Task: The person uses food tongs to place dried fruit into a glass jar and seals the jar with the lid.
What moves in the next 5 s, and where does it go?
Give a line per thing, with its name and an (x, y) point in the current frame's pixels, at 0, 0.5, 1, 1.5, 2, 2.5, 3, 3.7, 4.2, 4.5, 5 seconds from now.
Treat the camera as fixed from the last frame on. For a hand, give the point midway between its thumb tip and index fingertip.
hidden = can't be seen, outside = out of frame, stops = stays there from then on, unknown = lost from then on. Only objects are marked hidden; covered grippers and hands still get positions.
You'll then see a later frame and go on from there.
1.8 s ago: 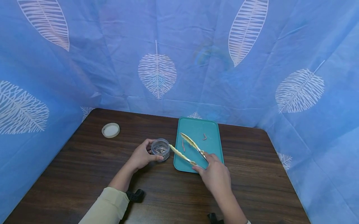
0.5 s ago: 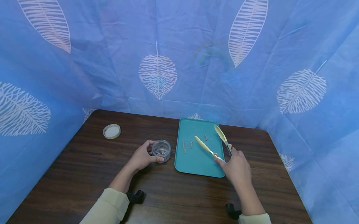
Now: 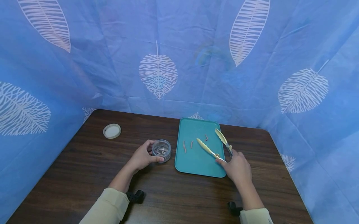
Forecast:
yellow-tipped metal tongs: (223, 152) (221, 152) (220, 152) (221, 152) (219, 153) (214, 152) (204, 153) (188, 158) (187, 158) (188, 156) (200, 155)
small curved dried fruit piece: (206, 138) (206, 138) (205, 137) (204, 137) (202, 136) (195, 134) (184, 135) (165, 140) hidden hidden hidden
right hand: (230, 156) (228, 156) (227, 156) (228, 157) (226, 157) (221, 156) (211, 156) (195, 161) (194, 162) (196, 161) (206, 158)

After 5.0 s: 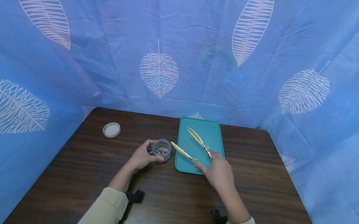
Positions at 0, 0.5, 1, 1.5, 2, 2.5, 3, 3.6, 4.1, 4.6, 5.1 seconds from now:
yellow-tipped metal tongs: (200, 155) (209, 155) (210, 157) (209, 158) (209, 158) (209, 158) (209, 156) (202, 155) (194, 156) (188, 160) (188, 160)
short dried fruit piece: (192, 144) (192, 144) (192, 144) (192, 144) (191, 141) (191, 142) (190, 139) (181, 135) (170, 136) (162, 141) hidden
right hand: (207, 158) (216, 158) (217, 161) (216, 162) (217, 162) (217, 162) (217, 160) (209, 158) (200, 160) (194, 163) (194, 163)

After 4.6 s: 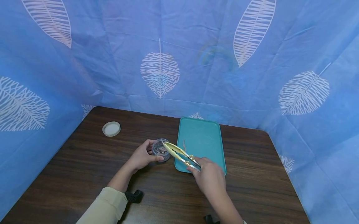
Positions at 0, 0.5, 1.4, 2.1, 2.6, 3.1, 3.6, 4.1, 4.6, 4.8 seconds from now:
yellow-tipped metal tongs: (188, 160) (189, 160) (201, 159) (204, 164) (204, 164) (204, 164) (205, 163) (207, 162) (202, 160) (200, 159)
long dried fruit strip: (184, 145) (184, 145) (184, 145) (184, 145) (184, 145) (184, 145) (182, 146) (185, 144) (177, 139) (174, 139)
right hand: (194, 163) (195, 163) (208, 162) (211, 167) (211, 168) (211, 168) (212, 167) (214, 166) (209, 163) (206, 163)

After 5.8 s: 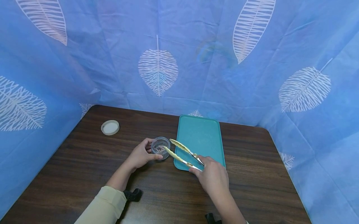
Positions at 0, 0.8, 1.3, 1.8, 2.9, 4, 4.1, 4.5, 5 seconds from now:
yellow-tipped metal tongs: (191, 159) (203, 160) (219, 161) (240, 166) (254, 178) (258, 183) stops
right hand: (197, 164) (210, 165) (225, 165) (246, 171) (259, 189) (225, 161) (218, 159) (193, 156) (175, 150)

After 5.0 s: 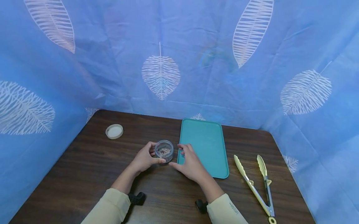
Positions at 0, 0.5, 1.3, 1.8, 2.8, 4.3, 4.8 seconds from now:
left hand: (167, 152) (167, 152) (167, 153) (162, 152) (116, 140) (119, 131) (122, 131)
right hand: (178, 153) (171, 149) stops

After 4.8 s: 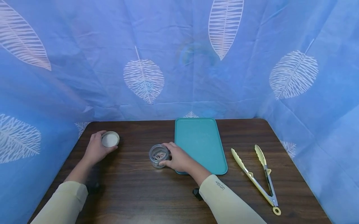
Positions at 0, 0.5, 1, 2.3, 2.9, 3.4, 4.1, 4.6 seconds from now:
small clear jar: (159, 156) (159, 156) (159, 156) (158, 155) (158, 156) (161, 160) (162, 166) (164, 167)
white round jar lid: (110, 139) (114, 144) (126, 155) (140, 156) (141, 156) (145, 156) (148, 165) (150, 167)
left hand: (114, 139) (119, 143) (131, 153) (144, 153) (148, 151) (151, 151) (155, 163) (156, 165)
right hand: (164, 153) (164, 153) (164, 153) (163, 154) (163, 155) (161, 157) (160, 165) (162, 164)

